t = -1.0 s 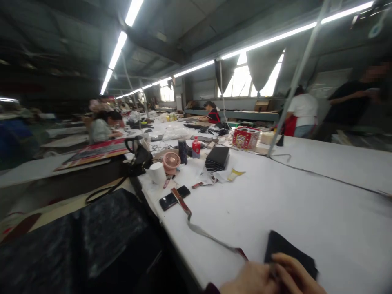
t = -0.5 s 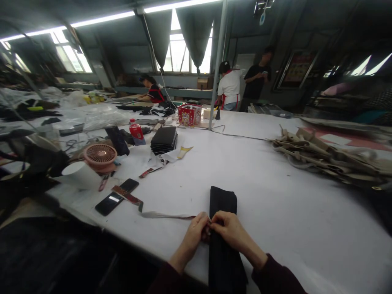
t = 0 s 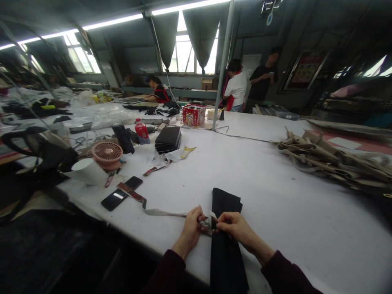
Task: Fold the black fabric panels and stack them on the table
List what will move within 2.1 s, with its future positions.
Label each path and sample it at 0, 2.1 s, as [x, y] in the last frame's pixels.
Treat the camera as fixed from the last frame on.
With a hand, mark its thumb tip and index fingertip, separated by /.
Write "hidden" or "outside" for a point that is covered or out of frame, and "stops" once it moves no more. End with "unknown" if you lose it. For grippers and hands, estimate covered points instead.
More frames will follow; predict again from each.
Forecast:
brown and white ribbon strip: [165, 213] [190, 193]
left hand: [203, 205]/[201, 216] [215, 234]/[217, 227]

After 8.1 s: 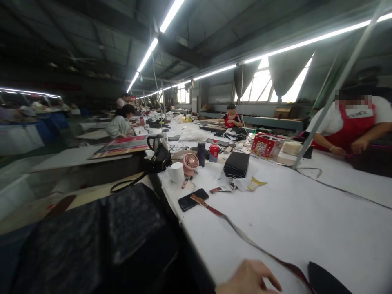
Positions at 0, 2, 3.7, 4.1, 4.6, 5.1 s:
brown and white ribbon strip: [257, 247] hidden hidden [263, 253] [257, 246] [258, 244]

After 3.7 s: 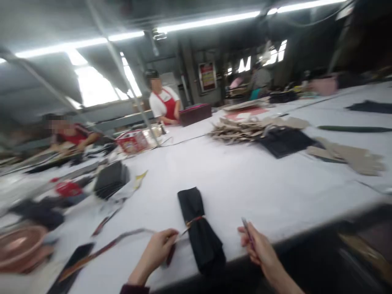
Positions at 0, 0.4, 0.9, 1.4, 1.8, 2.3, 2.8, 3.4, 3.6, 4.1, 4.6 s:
rolled black fabric bundle: [200, 229] [200, 229] [200, 229] [200, 229] [200, 229] [200, 229] [200, 229] [200, 229] [200, 229] [197, 226] [193, 222]
brown and white ribbon strip: hidden [132, 233] [126, 234] [125, 233] [126, 233] [128, 232] [126, 232] [121, 236] [111, 254] stops
pink thread snips: [249, 234] [235, 231] [182, 250] [178, 247] [177, 241] [176, 239] [176, 238] [180, 228] [207, 192] [211, 183] [211, 183]
right hand: [245, 223]/[236, 230] [232, 219]/[230, 227] [183, 235]/[178, 254] [179, 231]/[175, 250] [179, 230]/[175, 246] [179, 232]/[176, 246] [179, 231]/[176, 245] [181, 216]/[181, 235] [206, 193]/[208, 199] [193, 223]/[193, 227] unknown

